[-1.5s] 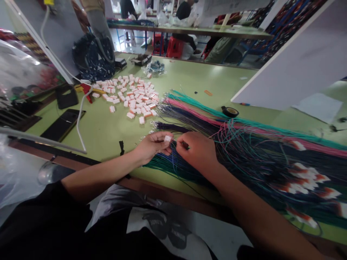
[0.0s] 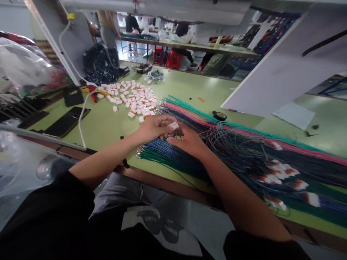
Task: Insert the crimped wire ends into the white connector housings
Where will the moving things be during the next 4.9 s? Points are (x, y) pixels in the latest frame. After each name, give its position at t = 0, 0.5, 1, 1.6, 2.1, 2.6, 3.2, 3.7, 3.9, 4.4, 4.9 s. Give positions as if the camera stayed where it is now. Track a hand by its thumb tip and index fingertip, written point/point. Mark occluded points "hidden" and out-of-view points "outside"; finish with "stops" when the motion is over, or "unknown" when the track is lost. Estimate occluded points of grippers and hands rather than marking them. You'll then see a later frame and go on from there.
white connector housing with attached wires: (174, 126) (184, 110) (186, 111) (200, 120) (189, 118) (187, 117) (193, 117) (199, 116) (200, 122) (211, 122) (202, 124)
black tape roll: (219, 116) (219, 116) (219, 116) (219, 116) (219, 117) (207, 117) (198, 132) (193, 135) (196, 120) (192, 127) (198, 138)
left hand: (175, 129)/(178, 125) (183, 110)/(186, 107) (189, 123)/(184, 132) (193, 133)/(192, 131) (185, 131)/(183, 129) (184, 130)/(182, 128) (189, 133)/(187, 131) (193, 126)/(188, 129) (196, 129)/(190, 131) (197, 133)/(193, 128) (192, 132)/(196, 132)
right hand: (168, 137)/(168, 128) (178, 131)/(177, 138) (182, 133)/(180, 135) (197, 117)/(195, 119) (221, 112)/(217, 116) (208, 116)/(205, 121) (197, 134)/(194, 137) (195, 130)/(189, 129) (196, 128)/(189, 131) (201, 125)/(199, 125) (195, 134)/(193, 125)

